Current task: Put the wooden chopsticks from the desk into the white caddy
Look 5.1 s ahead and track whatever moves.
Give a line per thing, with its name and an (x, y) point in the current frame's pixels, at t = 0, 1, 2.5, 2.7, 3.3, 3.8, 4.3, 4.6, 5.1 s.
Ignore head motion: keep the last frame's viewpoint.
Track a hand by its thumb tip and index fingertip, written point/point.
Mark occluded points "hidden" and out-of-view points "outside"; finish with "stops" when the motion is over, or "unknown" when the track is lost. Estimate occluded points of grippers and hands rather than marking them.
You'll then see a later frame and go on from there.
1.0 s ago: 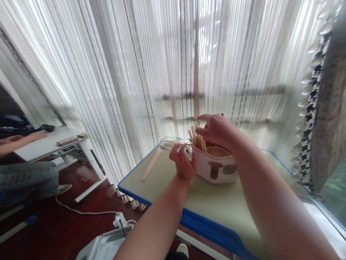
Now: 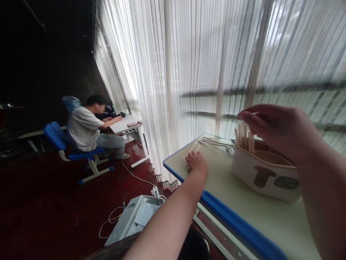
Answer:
light wooden chopstick: (195, 151) (217, 142) (325, 131) (292, 144) (264, 147) (257, 144) (254, 145) stops
left hand: (197, 157)/(199, 156) (208, 153)/(211, 147) (260, 157)/(249, 140) (260, 157)/(250, 140) (257, 155)/(249, 141) (256, 154)/(246, 138) (254, 152)/(244, 138) (253, 152)/(245, 139) (251, 153)/(241, 139)

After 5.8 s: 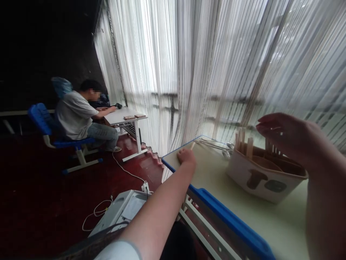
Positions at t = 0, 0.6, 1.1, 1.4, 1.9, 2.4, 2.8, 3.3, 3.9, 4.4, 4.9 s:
light wooden chopstick: (190, 149) (209, 137) (219, 140) (222, 140) (239, 142) (331, 147) (286, 150) (262, 155) (265, 156) (259, 155) hidden
left hand: (189, 153)/(189, 153) (198, 148)/(199, 147) (204, 152)/(205, 150) (206, 153)/(207, 151) (216, 161)/(217, 158) (220, 163)/(219, 154) (220, 163)/(219, 154) (219, 162)/(218, 156) (215, 161)/(216, 159) stops
right hand: (260, 132)/(260, 125) (244, 133)/(241, 131) (233, 135)/(230, 132) (239, 129)/(238, 130) (249, 127)/(247, 126) outside (292, 128)/(288, 129) (259, 140)/(256, 137) (260, 135)/(265, 138) (258, 128)/(259, 142) (257, 119)/(256, 127)

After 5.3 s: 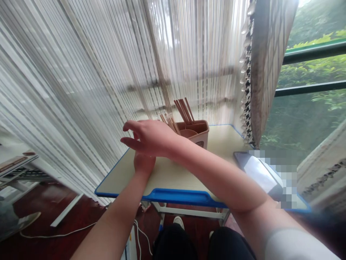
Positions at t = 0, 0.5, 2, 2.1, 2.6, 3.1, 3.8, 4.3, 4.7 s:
large metal spoon: hidden hidden (143, 139) (143, 139) (137, 139) (133, 142) (172, 97) (224, 91) (227, 88)
left hand: (152, 151)/(150, 144) (144, 153)/(141, 150) (137, 143)/(139, 143) (135, 143)/(137, 142) (131, 142)/(133, 141) (128, 146)/(130, 141) (160, 110)/(163, 100) (214, 108)/(219, 104) (221, 106)/(224, 103)
right hand: (121, 140)/(125, 132) (146, 146)/(143, 143) (154, 143)/(150, 137) (154, 142)/(151, 134) (152, 141)/(153, 132) (149, 142)/(142, 134) (214, 94)/(194, 72) (269, 71)/(247, 55) (269, 63)/(246, 50)

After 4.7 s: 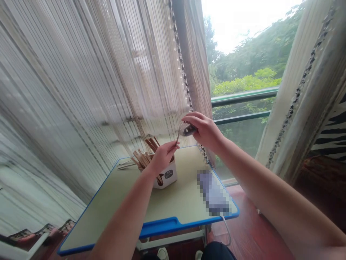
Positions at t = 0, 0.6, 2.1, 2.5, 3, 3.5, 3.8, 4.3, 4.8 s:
large metal spoon: (178, 138) (174, 153) stops
slim metal spoon: hidden hidden (127, 167) (127, 167) (125, 171) (118, 184) (107, 197) (120, 176) (174, 144)
left hand: (177, 149)/(180, 145) (175, 158)/(178, 158) (101, 175)/(104, 167) (118, 175)/(119, 168) (119, 175)/(122, 174) (107, 188)/(112, 187) (99, 204)/(104, 204) (120, 183)/(124, 174) (172, 152)/(173, 146)
right hand: (195, 129)/(181, 123) (188, 146)/(178, 143) (123, 183)/(120, 175) (129, 172)/(130, 165) (128, 173)/(125, 173) (123, 183)/(123, 183) (123, 191)/(120, 191) (129, 168)/(129, 165) (182, 132)/(183, 134)

